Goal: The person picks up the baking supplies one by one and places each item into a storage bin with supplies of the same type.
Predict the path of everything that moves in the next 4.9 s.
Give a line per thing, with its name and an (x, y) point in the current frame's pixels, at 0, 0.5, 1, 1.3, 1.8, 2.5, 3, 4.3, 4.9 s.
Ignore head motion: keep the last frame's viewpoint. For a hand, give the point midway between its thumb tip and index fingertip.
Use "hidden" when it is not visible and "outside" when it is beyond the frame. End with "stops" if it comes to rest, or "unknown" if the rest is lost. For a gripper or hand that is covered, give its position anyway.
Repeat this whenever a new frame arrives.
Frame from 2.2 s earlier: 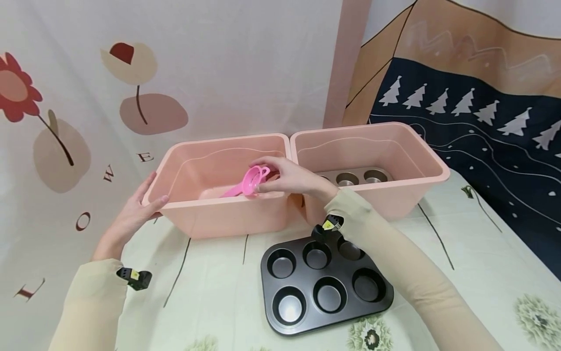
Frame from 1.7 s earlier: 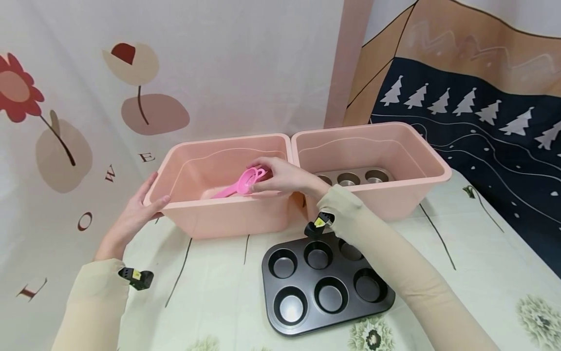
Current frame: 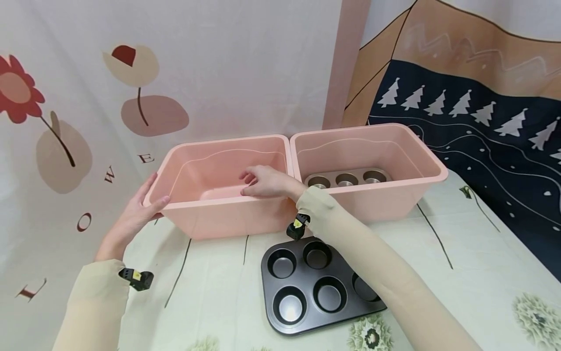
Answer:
left hand: (152, 186) (151, 185) (152, 185) (152, 185) (152, 185) (152, 187) (148, 194) (148, 214) (148, 225)
right hand: (232, 185) (233, 179) (238, 177) (244, 175) (262, 177) (301, 174) (323, 170) (409, 155) (423, 156)

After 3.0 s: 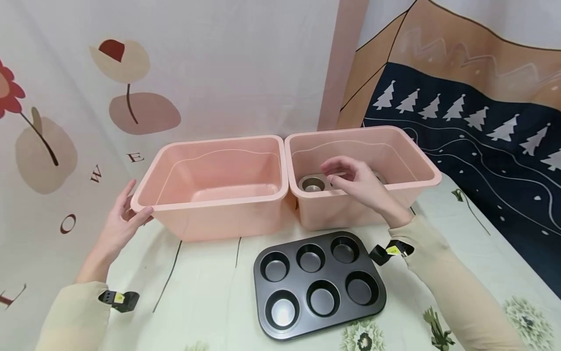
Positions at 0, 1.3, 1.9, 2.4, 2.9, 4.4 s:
left hand: (136, 195) (137, 216) (136, 227) (141, 238) (148, 244) (194, 255)
right hand: (317, 173) (404, 158) (417, 160) stops

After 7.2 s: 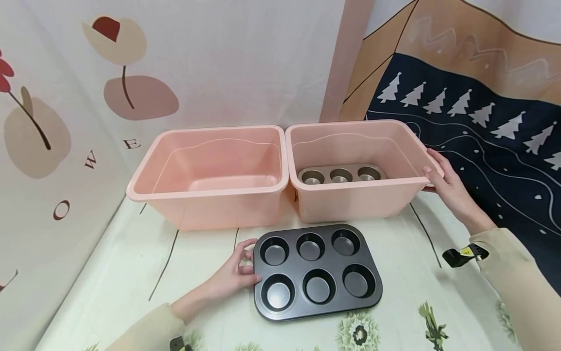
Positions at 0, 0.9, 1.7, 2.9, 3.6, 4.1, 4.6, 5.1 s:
black six-cup muffin pan: (316, 268) (321, 267) (322, 266) (335, 260) (341, 253) (343, 252) (349, 250) (368, 252)
left hand: (251, 260) (254, 261) (263, 254) (269, 236) (271, 228) (272, 225) (276, 221) (289, 215)

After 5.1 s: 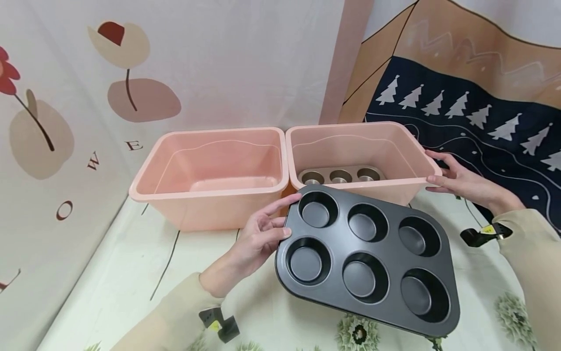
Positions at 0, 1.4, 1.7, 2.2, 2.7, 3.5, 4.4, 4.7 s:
black six-cup muffin pan: (366, 251) (350, 197) (351, 183) (349, 168) (341, 158) (334, 150) (336, 154) (344, 153)
left hand: (289, 215) (273, 179) (273, 169) (273, 157) (270, 148) (275, 139) (283, 138) (291, 135)

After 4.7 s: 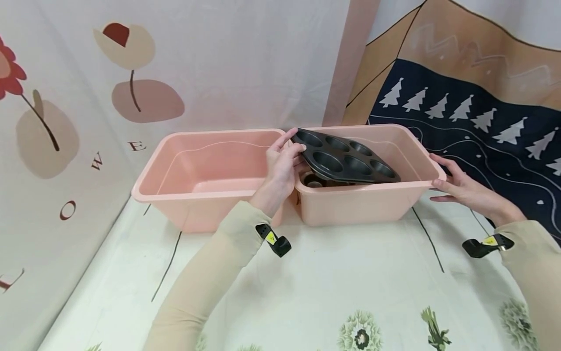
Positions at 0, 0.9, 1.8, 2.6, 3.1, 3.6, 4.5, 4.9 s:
black six-cup muffin pan: (347, 156) (356, 158) (351, 166) (345, 182) stops
left hand: (295, 138) (311, 130) (318, 146) (315, 148) (303, 150) (286, 152) (247, 164) (234, 171)

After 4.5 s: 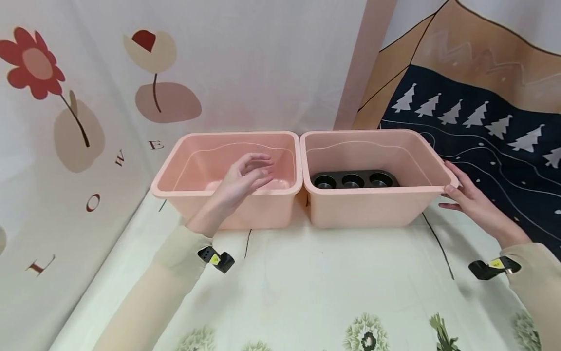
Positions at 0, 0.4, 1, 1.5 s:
left hand: (260, 164) (248, 171) (225, 184) (214, 201)
right hand: (439, 173) (441, 174) (444, 176) (448, 189)

